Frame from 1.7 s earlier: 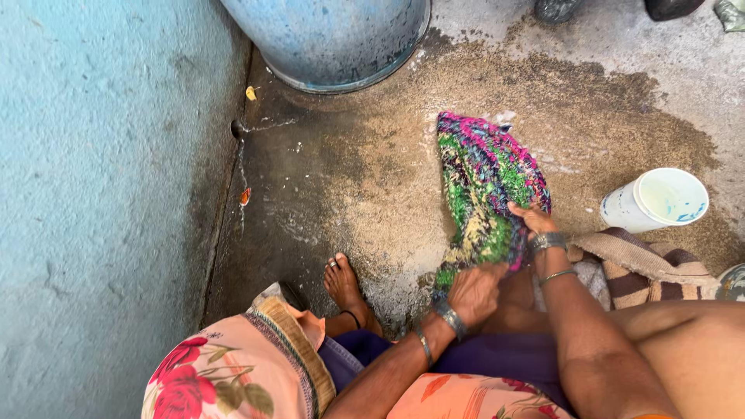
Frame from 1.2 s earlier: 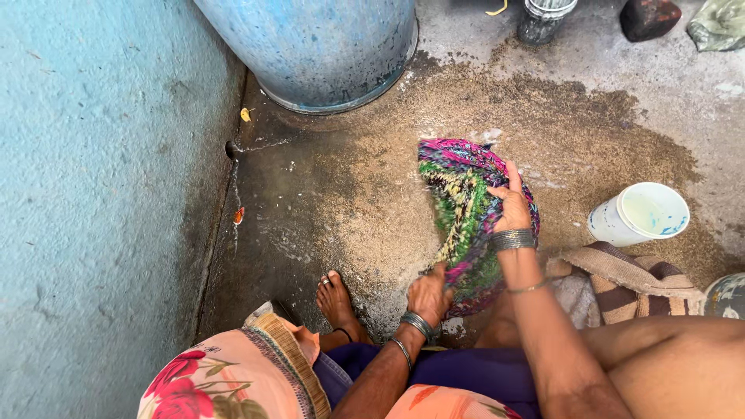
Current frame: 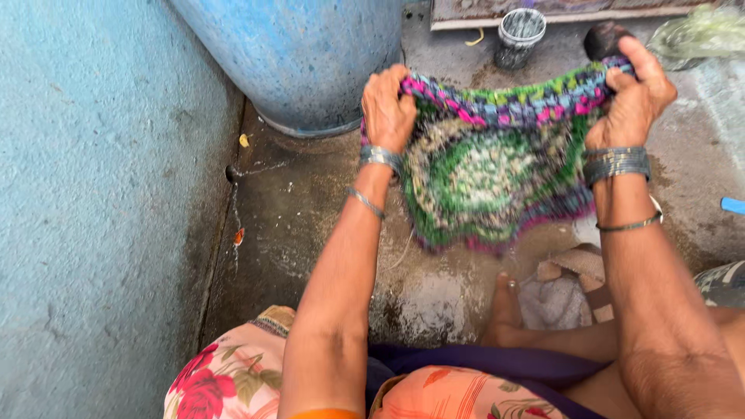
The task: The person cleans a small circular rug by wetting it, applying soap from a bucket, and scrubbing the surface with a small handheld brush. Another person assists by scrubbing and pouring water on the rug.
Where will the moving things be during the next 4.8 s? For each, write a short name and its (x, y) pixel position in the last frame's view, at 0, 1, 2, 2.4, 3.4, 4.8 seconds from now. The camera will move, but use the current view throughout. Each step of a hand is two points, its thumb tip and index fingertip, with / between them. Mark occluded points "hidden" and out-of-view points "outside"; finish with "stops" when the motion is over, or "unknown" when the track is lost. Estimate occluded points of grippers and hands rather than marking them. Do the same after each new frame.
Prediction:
round multicolored woven rug: (489, 169) (450, 225) (447, 219) stops
oval yellow scrub brush: hidden hidden hidden hidden (431, 312) (454, 261)
left hand: (403, 91)/(406, 75) (398, 288)/(393, 285) (396, 276)/(388, 266) (397, 276)/(389, 266) (399, 280)/(389, 270) (386, 288)/(389, 270)
right hand: (610, 75)/(627, 44) (501, 279)/(500, 271) (419, 366)/(406, 365) (413, 365)/(409, 359) (432, 327)/(399, 298) (445, 269)/(464, 265)

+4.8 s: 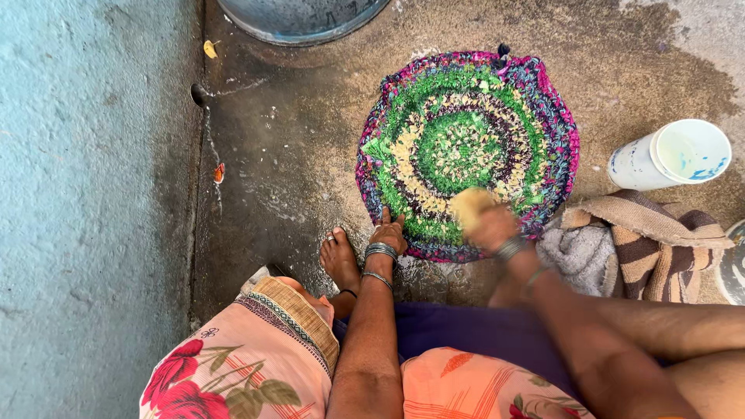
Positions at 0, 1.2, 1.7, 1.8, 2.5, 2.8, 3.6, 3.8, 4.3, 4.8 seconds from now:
oval yellow scrub brush: (475, 211) (540, 176) (540, 167) (507, 175) (428, 200) (518, 152) (447, 174) (474, 149) (459, 141) (447, 143)
left hand: (397, 240)/(400, 219) (396, 247)/(405, 219) (398, 248)/(406, 219) (401, 248)/(408, 216) (406, 250)/(405, 216) (400, 247)/(402, 234) (346, 223)/(343, 223) (333, 229)/(331, 229) (337, 229)/(335, 230) (329, 231)/(332, 229)
right hand: (465, 220)/(487, 214) (508, 184)/(528, 166) (514, 182)/(542, 156) (486, 192)/(514, 169) (432, 214)/(441, 187) (500, 167)/(525, 137) (449, 187)/(460, 156) (458, 167)/(483, 152) (439, 168)/(456, 136) (432, 165)/(444, 132)

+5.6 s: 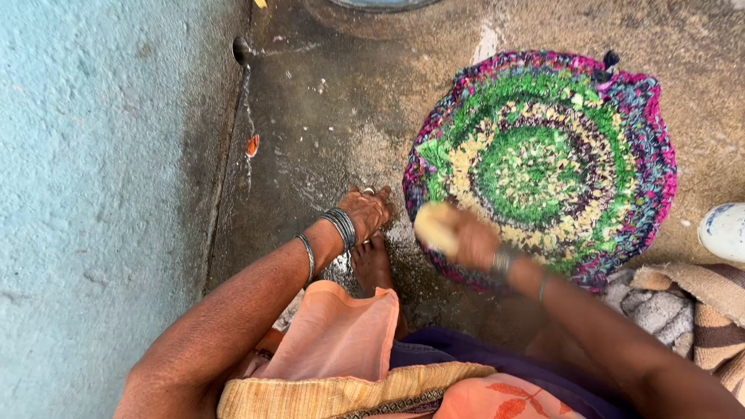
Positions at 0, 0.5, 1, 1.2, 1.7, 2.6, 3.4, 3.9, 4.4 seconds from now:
oval yellow scrub brush: (440, 229) (432, 231) (445, 230) (452, 235) (479, 264) (508, 315) (523, 246) stops
left hand: (369, 221)/(387, 208) (369, 223)/(386, 207) (370, 222)/(382, 211) (377, 218)/(392, 210) (411, 195)/(436, 179) (437, 211)/(465, 193) (454, 194)/(437, 168) stops
right hand: (442, 252)/(433, 216) (435, 251)/(426, 214) (450, 261)/(436, 217) (457, 263)/(442, 222) (482, 289)/(476, 242) (514, 333)/(494, 299) (504, 170)/(510, 137) (451, 133)/(460, 96) (596, 134)/(626, 103)

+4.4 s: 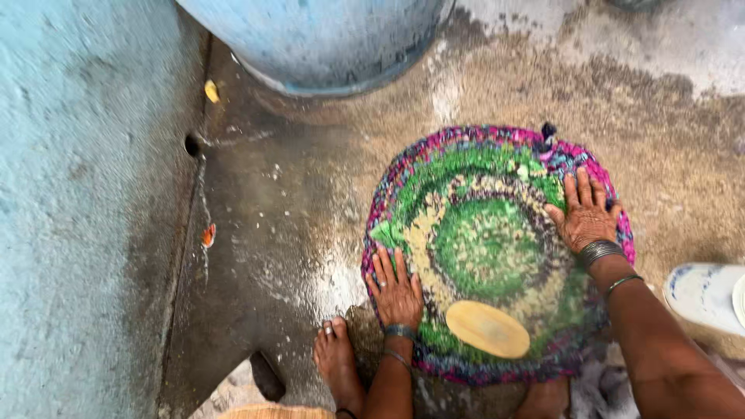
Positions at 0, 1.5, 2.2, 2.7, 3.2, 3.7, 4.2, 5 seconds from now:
oval yellow scrub brush: (488, 329) (566, 184) (486, 223) (486, 223) (486, 223) (496, 210) (519, 217) (583, 175)
right hand: (549, 204)/(573, 172) (545, 198)/(570, 170) (633, 225)/(642, 212) (589, 210)/(601, 213) (677, 190)/(671, 190) (485, 235)/(496, 196) (512, 241)/(524, 209) (551, 191)/(586, 166)

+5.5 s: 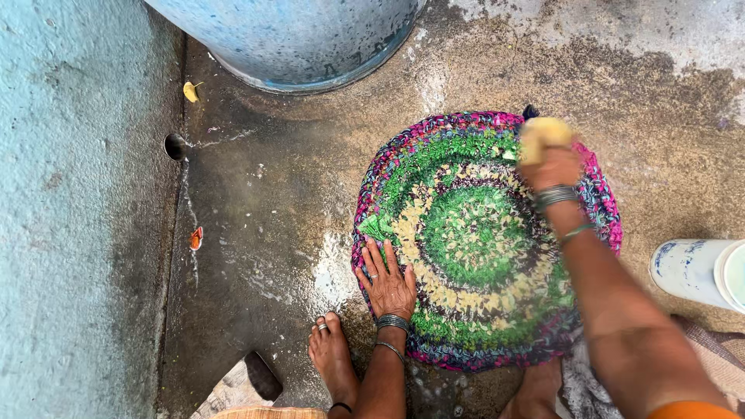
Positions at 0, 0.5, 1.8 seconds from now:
oval yellow scrub brush: (544, 142) (525, 133) (452, 131)
right hand: (520, 168)/(543, 137) (509, 143)/(562, 131) (439, 161)/(457, 118)

